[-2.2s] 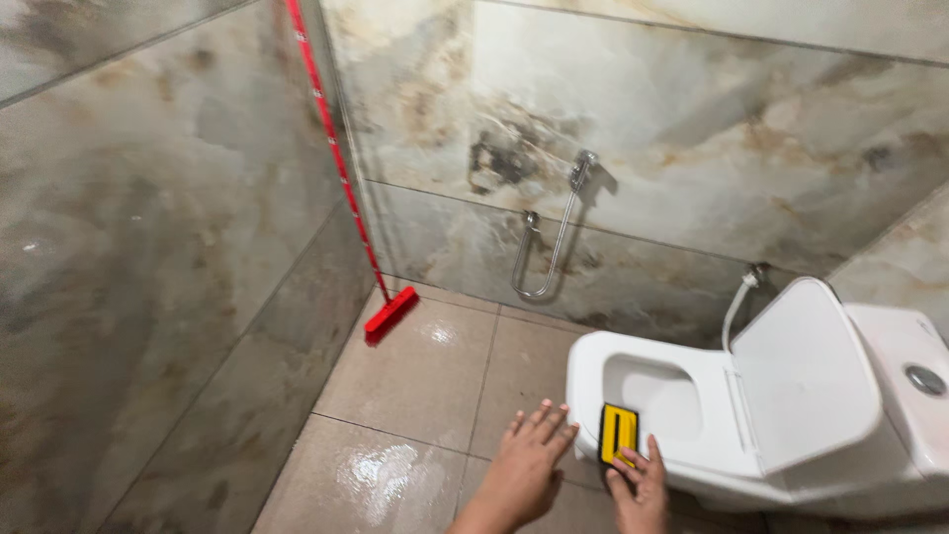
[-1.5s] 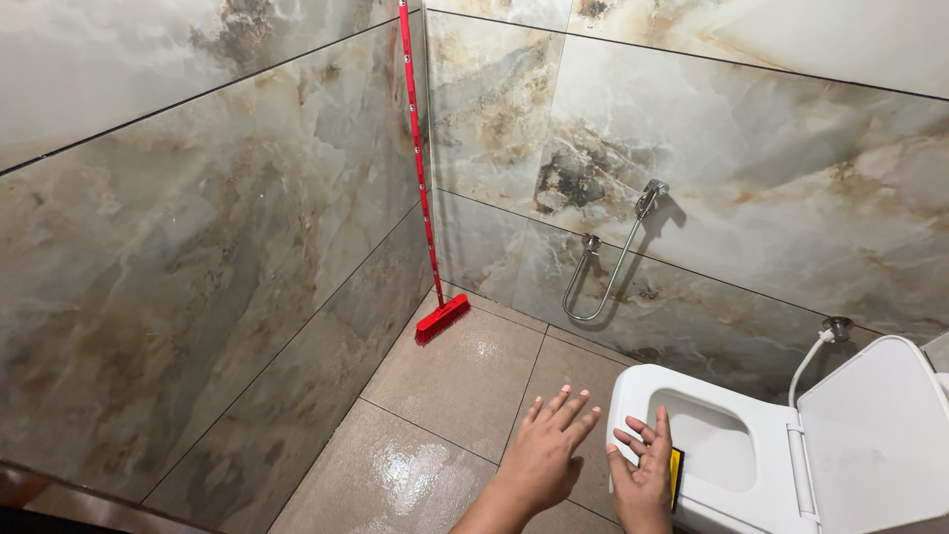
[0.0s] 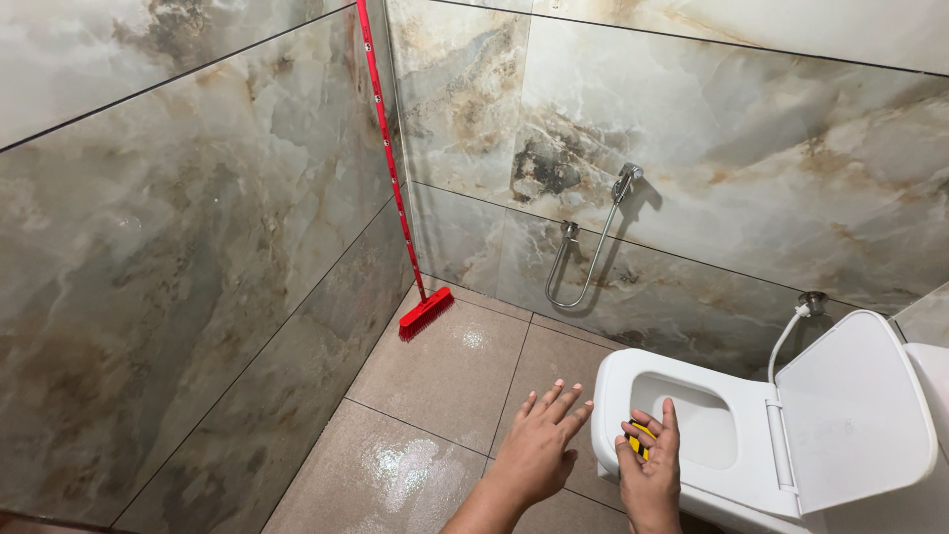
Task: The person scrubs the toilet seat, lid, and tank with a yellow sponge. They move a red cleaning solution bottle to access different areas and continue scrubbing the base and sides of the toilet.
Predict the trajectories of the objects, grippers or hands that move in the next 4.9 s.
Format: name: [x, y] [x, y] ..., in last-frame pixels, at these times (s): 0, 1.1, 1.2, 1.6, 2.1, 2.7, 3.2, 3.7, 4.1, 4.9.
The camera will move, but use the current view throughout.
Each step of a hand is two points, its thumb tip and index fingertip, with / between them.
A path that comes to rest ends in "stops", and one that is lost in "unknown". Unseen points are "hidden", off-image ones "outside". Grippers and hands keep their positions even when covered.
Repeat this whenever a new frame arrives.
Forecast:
yellow and black scrub sponge: [639, 439] [639, 439] [639, 439] [639, 439] [639, 439] [666, 449] [634, 402] [737, 480] [746, 419] [713, 473]
left hand: [568, 458]/[588, 404] [667, 507]/[697, 461] [680, 509]/[711, 465] [724, 487]/[746, 443] [683, 464]/[693, 425] [642, 436]/[648, 411] [640, 427]/[642, 404] [656, 428]/[663, 408] [657, 421]/[664, 403] [655, 419]/[662, 402]
right hand: [620, 441]/[666, 403] [705, 527]/[761, 500] [726, 527]/[781, 502] [763, 496]/[808, 469] [710, 476]/[739, 450] [663, 470]/[686, 444] [633, 410]/[644, 390] [743, 502]/[756, 473] [746, 430]/[766, 412] [733, 499]/[728, 464]

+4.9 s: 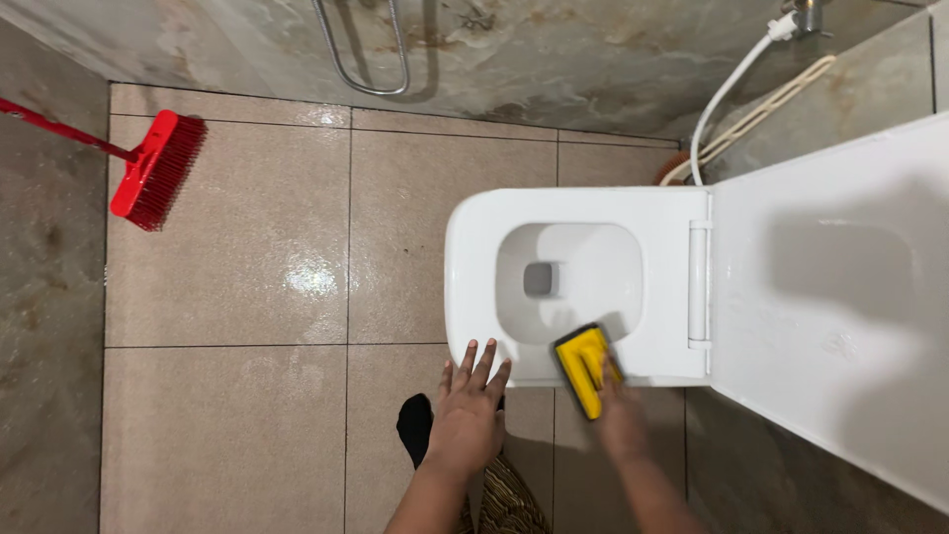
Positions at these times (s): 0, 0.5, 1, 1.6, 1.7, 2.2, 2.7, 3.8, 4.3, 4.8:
yellow and black scrub sponge: [589, 369] [517, 367] [639, 387] [491, 341] [513, 359] [674, 434] outside [762, 356] [594, 332] [621, 263]
white toilet lid: [838, 297] [838, 297] [838, 297] [838, 297] [838, 297] [838, 297] outside [713, 252] [623, 267] [623, 267]
left hand: [493, 414]/[505, 362] [500, 428]/[506, 379] [500, 433]/[511, 380] [477, 434]/[484, 371] [478, 437]/[486, 371] [557, 475]/[580, 402] outside [698, 394]/[671, 331] [527, 356]/[529, 316] [517, 337]/[517, 306]
right hand: [613, 400]/[609, 354] [502, 405]/[536, 359] [637, 409]/[665, 376] [505, 374]/[487, 322] [535, 392]/[507, 344] [680, 463]/[704, 423] outside [764, 379]/[812, 324] [599, 360]/[602, 314] [618, 286]/[637, 253]

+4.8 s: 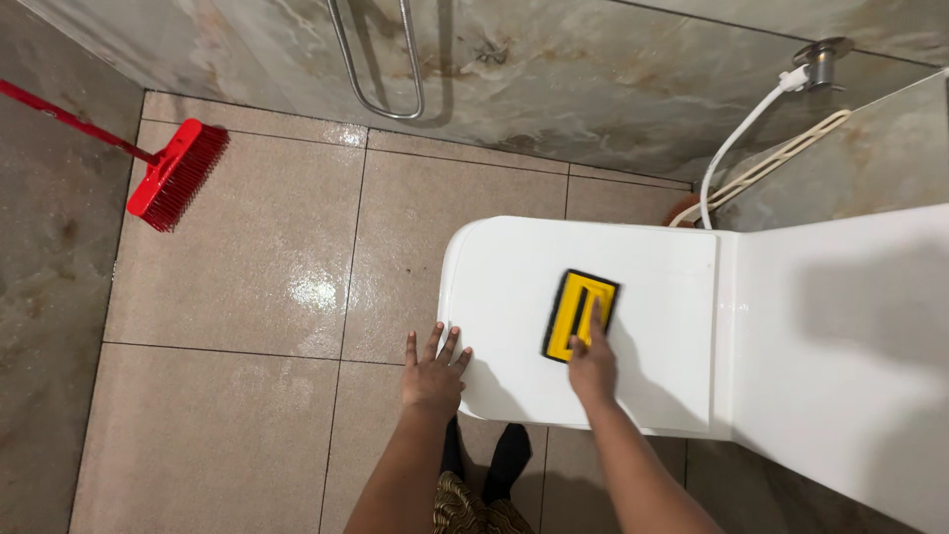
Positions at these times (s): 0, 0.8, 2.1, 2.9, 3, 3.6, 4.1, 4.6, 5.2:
yellow and black scrub sponge: [580, 316] [538, 287] [665, 318] [670, 265] [689, 299] [661, 292] [507, 400] [550, 404] [554, 257]
left hand: [463, 385]/[469, 351] [452, 375]/[470, 345] [450, 369]/[468, 340] [456, 368]/[465, 337] [455, 372]/[464, 337] [453, 366]/[467, 334] [435, 400]/[469, 348] [450, 411]/[461, 355] [457, 391]/[480, 335]
right hand: [576, 340]/[598, 306] [534, 315]/[548, 275] [664, 341]/[677, 302] [668, 287]/[678, 244] [689, 331]/[695, 285] [651, 310]/[679, 275] [533, 439]/[496, 403] [544, 434]/[555, 396] [565, 282]/[559, 243]

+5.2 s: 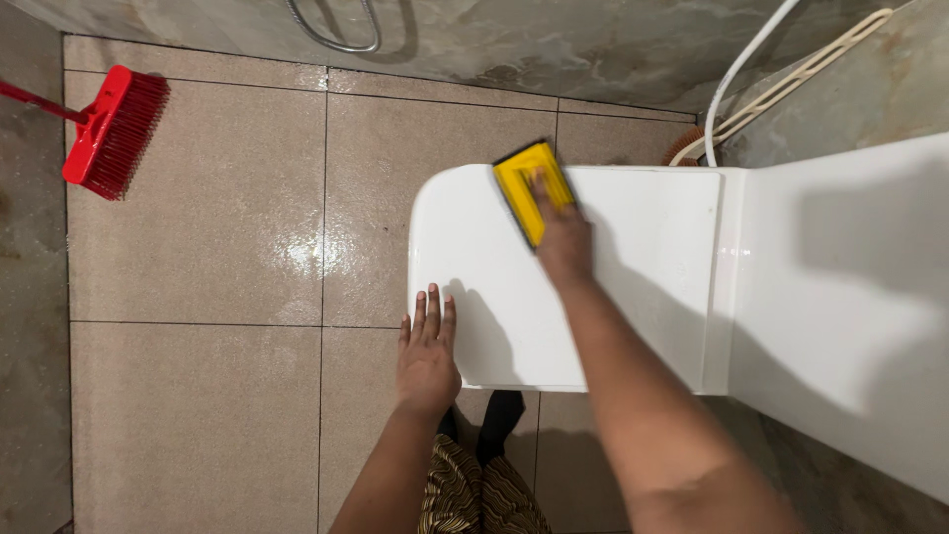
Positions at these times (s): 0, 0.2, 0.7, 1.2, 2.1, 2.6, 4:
yellow and black scrub sponge: [535, 193] [645, 217] [503, 362] [659, 372] outside outside outside
red cleaner bottle with white cap: hidden hidden hidden outside outside outside [945, 295]
left hand: [423, 362]/[448, 295] [443, 366]/[462, 308] [461, 393]/[481, 330] [484, 430]/[525, 356] outside/[912, 503] unknown
right hand: [550, 224]/[542, 176] [650, 246]/[661, 192] [477, 416]/[486, 365] [661, 400]/[673, 349] outside outside outside

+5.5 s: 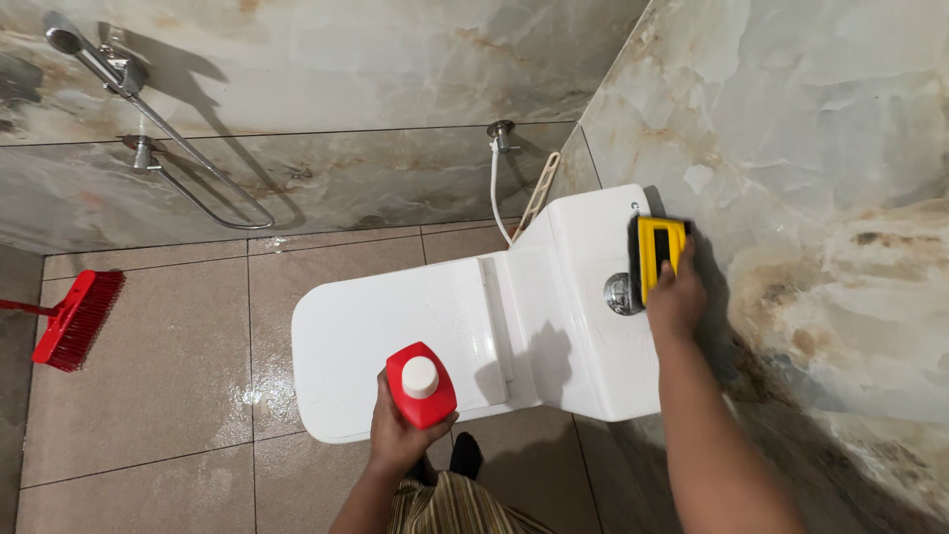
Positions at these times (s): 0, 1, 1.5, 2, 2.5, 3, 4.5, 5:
yellow and black scrub sponge: [660, 261] [584, 352] [563, 347] [564, 325] [570, 353] [512, 279] [525, 365] [510, 279]
red cleaner bottle with white cap: [420, 386] [399, 383] [392, 379] stops
left hand: [458, 416]/[405, 364] [434, 406]/[382, 363] [426, 394]/[379, 356] [474, 425]/[437, 424] [491, 429]/[474, 388] [501, 427]/[498, 384] [497, 437]/[495, 397] [492, 436]/[489, 397]
right hand: [666, 264]/[690, 237] [586, 377]/[582, 344] [553, 376]/[542, 352] [554, 361]/[542, 337] [572, 392]/[554, 364] [505, 303]/[497, 284] [526, 400]/[523, 368] [514, 306]/[505, 276]

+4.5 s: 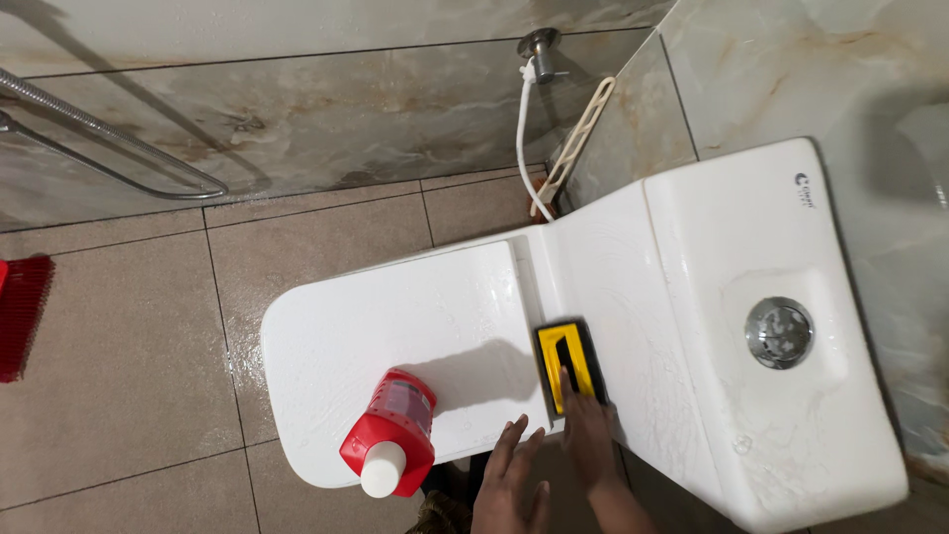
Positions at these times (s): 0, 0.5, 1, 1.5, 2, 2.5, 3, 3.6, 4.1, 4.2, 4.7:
yellow and black scrub sponge: [569, 366] [549, 251] [575, 420] [552, 257] [580, 400] [614, 218] [645, 432] [785, 401] [818, 356] [787, 366] [839, 262]
left hand: [541, 489]/[538, 432] [534, 485]/[529, 430] [543, 502]/[542, 443] [528, 498]/[524, 442] [541, 532]/[537, 465] outside/[542, 526] outside/[594, 533] outside outside outside outside/[845, 528]
right hand: [570, 413]/[567, 373] [553, 287]/[543, 246] [580, 470]/[568, 422] [541, 289]/[524, 255] [569, 438]/[555, 403] [592, 281]/[582, 252] [625, 471]/[618, 458] [788, 422]/[843, 380] [850, 381]/[872, 327] [816, 382]/[840, 330] [861, 273]/[883, 224]

